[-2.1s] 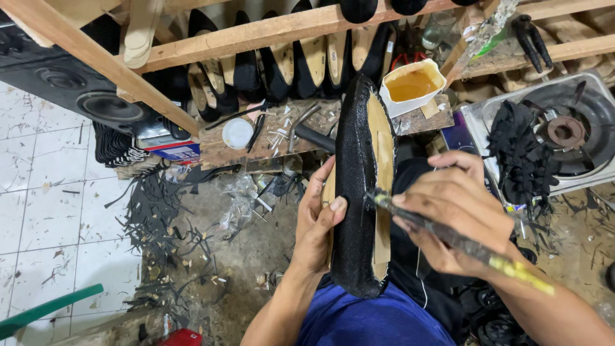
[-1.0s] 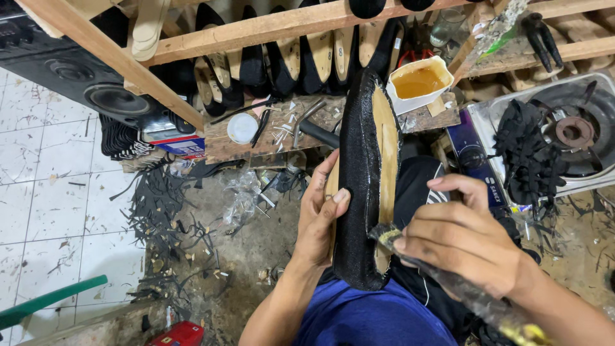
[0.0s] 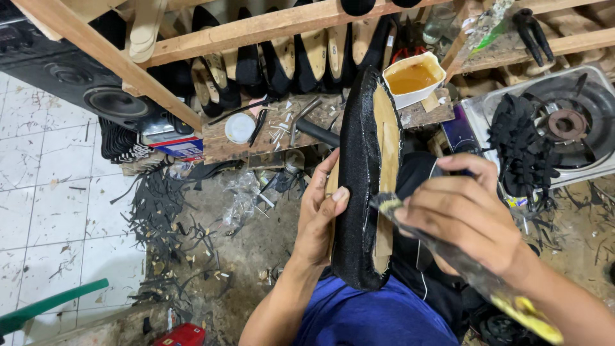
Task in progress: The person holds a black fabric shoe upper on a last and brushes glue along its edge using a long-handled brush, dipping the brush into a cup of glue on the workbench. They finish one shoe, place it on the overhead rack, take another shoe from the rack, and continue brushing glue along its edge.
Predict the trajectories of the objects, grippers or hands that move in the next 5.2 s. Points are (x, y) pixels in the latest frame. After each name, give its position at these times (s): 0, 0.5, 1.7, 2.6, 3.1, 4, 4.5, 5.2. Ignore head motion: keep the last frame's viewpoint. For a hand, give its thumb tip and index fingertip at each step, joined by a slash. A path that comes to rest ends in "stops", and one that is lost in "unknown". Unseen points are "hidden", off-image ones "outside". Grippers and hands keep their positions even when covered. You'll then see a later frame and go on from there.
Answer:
black shoe upper on a wooden last: (367, 179) (367, 182) (346, 181) (388, 156) (386, 162) (380, 164) stops
long-handled glue brush with yellow end: (466, 268) (454, 309) (446, 51) (504, 195) (520, 162) (515, 205) (517, 170) (513, 202)
left hand: (347, 192)/(345, 149) (339, 194)/(349, 154) (338, 202)/(326, 171) (374, 189)/(367, 171) (370, 202)/(367, 187) (365, 202)/(364, 188) (369, 203)/(366, 189) (372, 204)/(365, 187)
right hand: (401, 234)/(401, 221) (411, 282)/(398, 256) (430, 77)/(441, 72) (433, 182)/(446, 164) (441, 173)/(446, 153) (425, 214)/(425, 192) (429, 181)/(436, 160) (436, 213)/(437, 192)

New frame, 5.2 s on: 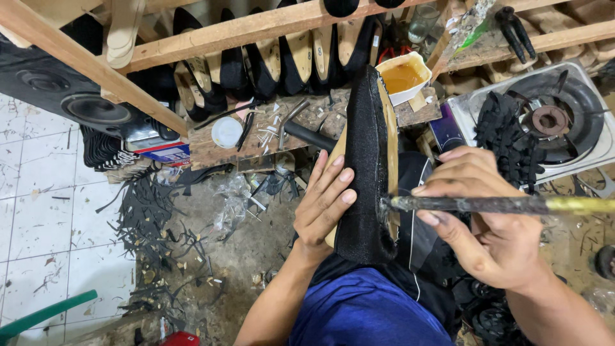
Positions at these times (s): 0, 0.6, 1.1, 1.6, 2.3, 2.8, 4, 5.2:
black shoe upper on a wooden last: (367, 169) (366, 167) (368, 172) (371, 177) (362, 178) (341, 172) (357, 164) (369, 188)
long-handled glue brush with yellow end: (500, 205) (496, 241) (495, 227) (492, 241) (527, 67) (411, 69) (486, 150) (476, 208)
right hand: (425, 217)/(425, 196) (417, 239)/(420, 217) (419, 225)/(421, 203) (414, 236)/(416, 216) (469, 86)/(473, 75) (408, 85)/(419, 83) (414, 176)/(413, 156) (407, 208)/(414, 190)

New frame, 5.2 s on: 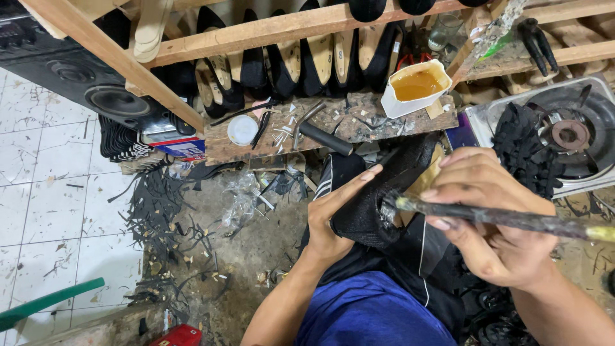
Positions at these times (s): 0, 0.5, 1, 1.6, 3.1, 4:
black shoe upper on a wooden last: (386, 192) (385, 198) (378, 206) (376, 207) (368, 216) (368, 217)
long-handled glue brush with yellow end: (500, 218) (501, 227) (497, 242) (497, 254) (483, 219) (481, 233)
left hand: (379, 208)/(371, 174) (384, 217)/(376, 175) (378, 215)/(381, 180) (376, 224)/(376, 212) (338, 192)/(355, 177) (339, 195)/(353, 175)
right hand: (428, 214)/(436, 196) (424, 223)/(428, 204) (424, 226)/(428, 212) (423, 229)/(427, 214) (410, 183)/(414, 175) (422, 190)/(425, 174)

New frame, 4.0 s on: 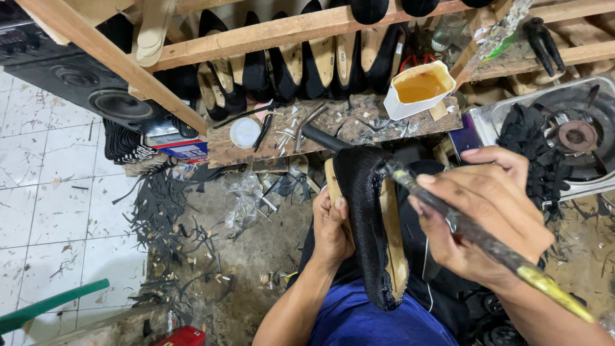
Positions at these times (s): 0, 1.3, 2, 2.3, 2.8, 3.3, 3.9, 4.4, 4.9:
long-handled glue brush with yellow end: (485, 240) (463, 252) (445, 260) (440, 261) (434, 272) (485, 184) (498, 158) (506, 147) (505, 204)
left hand: (341, 199)/(356, 178) (343, 191)/(357, 182) (339, 189)/(359, 183) (337, 188)/(357, 181) (337, 184)/(358, 180) (341, 187)/(358, 176) (342, 194)/(359, 177) (344, 197)/(353, 192) (344, 191)/(349, 189)
right hand: (425, 196)/(428, 180) (414, 202)/(413, 180) (399, 211)/(398, 196) (402, 218)/(399, 199) (399, 229)/(394, 215) (406, 201)/(406, 185) (417, 174)/(424, 161) (430, 181)/(435, 164) (423, 186)/(435, 174)

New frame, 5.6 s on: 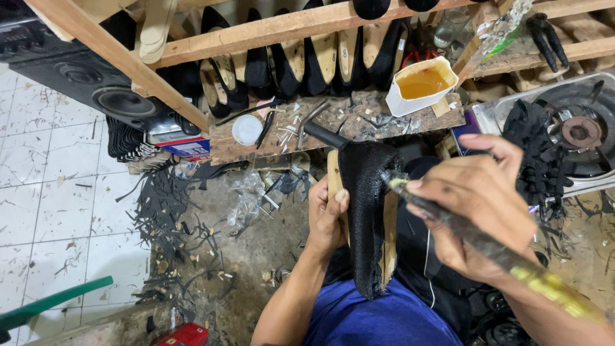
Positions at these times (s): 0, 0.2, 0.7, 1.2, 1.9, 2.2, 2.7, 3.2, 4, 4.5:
black shoe upper on a wooden last: (366, 215) (367, 215) (365, 217) (364, 218) (350, 217) (346, 220) (347, 211) (363, 207) (365, 215) (365, 214)
long-handled glue brush with yellow end: (492, 249) (502, 234) (496, 256) (480, 224) (553, 74) (449, 68) (457, 69) (467, 164) (486, 186) (477, 209)
left hand: (343, 191)/(353, 180) (344, 190)/(353, 184) (343, 188)/(354, 177) (330, 187)/(364, 168) (324, 167)/(360, 165) (314, 187)/(357, 190) (320, 179)/(333, 164) (341, 188)/(338, 155) (348, 198)/(339, 158) (344, 198)/(337, 158)
right hand: (410, 197)/(421, 189) (427, 188)/(430, 178) (418, 195)/(423, 186) (406, 216)/(405, 198) (509, 76)/(517, 66) (438, 87)/(449, 84) (446, 86)/(459, 82) (407, 150)/(417, 130) (412, 159)/(424, 142) (405, 179)/(413, 170)

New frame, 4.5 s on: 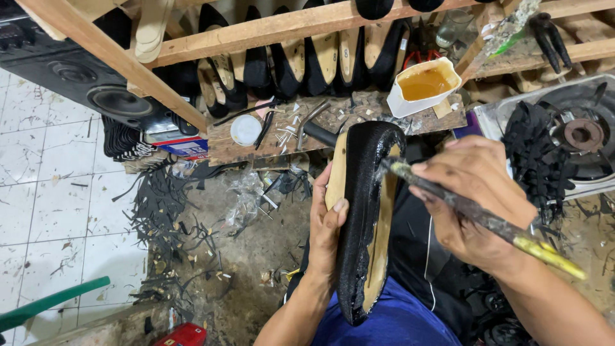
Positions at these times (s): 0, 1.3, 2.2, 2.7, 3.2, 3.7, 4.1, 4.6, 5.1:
black shoe upper on a wooden last: (366, 219) (366, 214) (364, 206) (385, 165) (389, 172) (380, 179) (378, 181) (372, 188) (377, 201)
long-handled glue brush with yellow end: (482, 217) (463, 229) (446, 276) (527, 177) (523, 198) (469, 251) (493, 218) (426, 290) (474, 158)
left hand: (345, 203)/(338, 161) (339, 189)/(341, 156) (339, 183)/(339, 154) (359, 160)/(367, 120) (365, 149)/(362, 123) (357, 153)/(351, 133) (352, 156)/(354, 141) (349, 156)/(376, 160) (354, 172)/(374, 153)
right hand: (408, 185)/(417, 176) (409, 201)/(408, 192) (400, 238)/(391, 224) (506, 188)/(517, 179) (455, 195)/(461, 180) (409, 223)/(411, 213) (428, 220)/(425, 204) (396, 251)/(382, 237) (430, 155)/(423, 149)

